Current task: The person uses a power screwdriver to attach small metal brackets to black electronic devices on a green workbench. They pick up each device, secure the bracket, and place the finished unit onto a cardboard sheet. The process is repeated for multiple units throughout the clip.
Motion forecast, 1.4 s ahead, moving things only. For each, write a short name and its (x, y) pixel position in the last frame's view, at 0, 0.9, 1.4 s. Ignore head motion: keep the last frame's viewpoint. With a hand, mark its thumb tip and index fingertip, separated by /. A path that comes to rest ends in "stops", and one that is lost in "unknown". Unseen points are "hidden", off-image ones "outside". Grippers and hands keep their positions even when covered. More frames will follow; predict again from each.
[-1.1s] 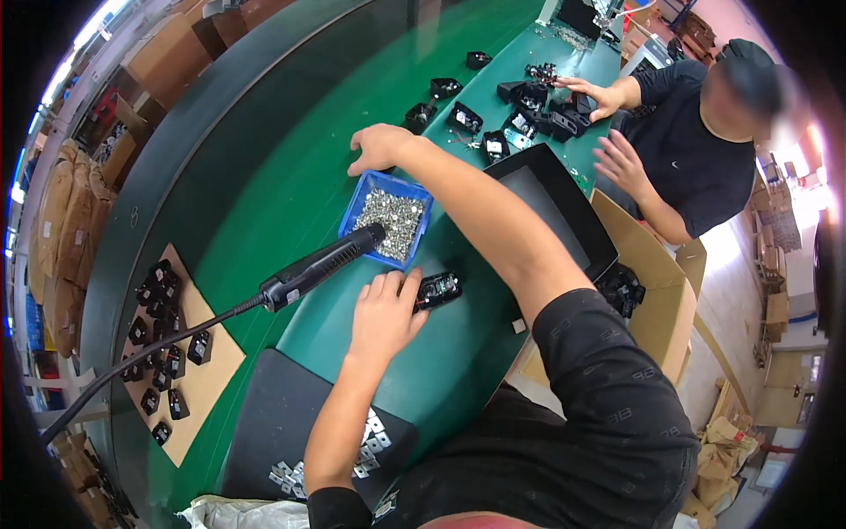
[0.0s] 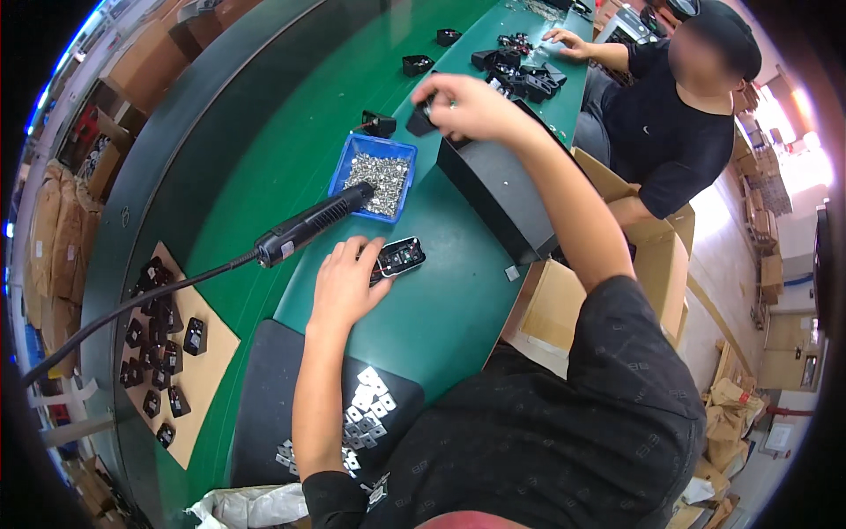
black electronic device: (398, 258) (363, 259) (346, 318)
black electronic device: (424, 116) (398, 230) (398, 230)
black electronic device: (378, 124) (387, 99) (466, 267)
left hand: (385, 279)/(378, 242) (380, 278)/(343, 237) (377, 419)/(364, 412)
right hand: (433, 120)/(419, 106) (393, 110)/(388, 88) (480, 265)/(474, 247)

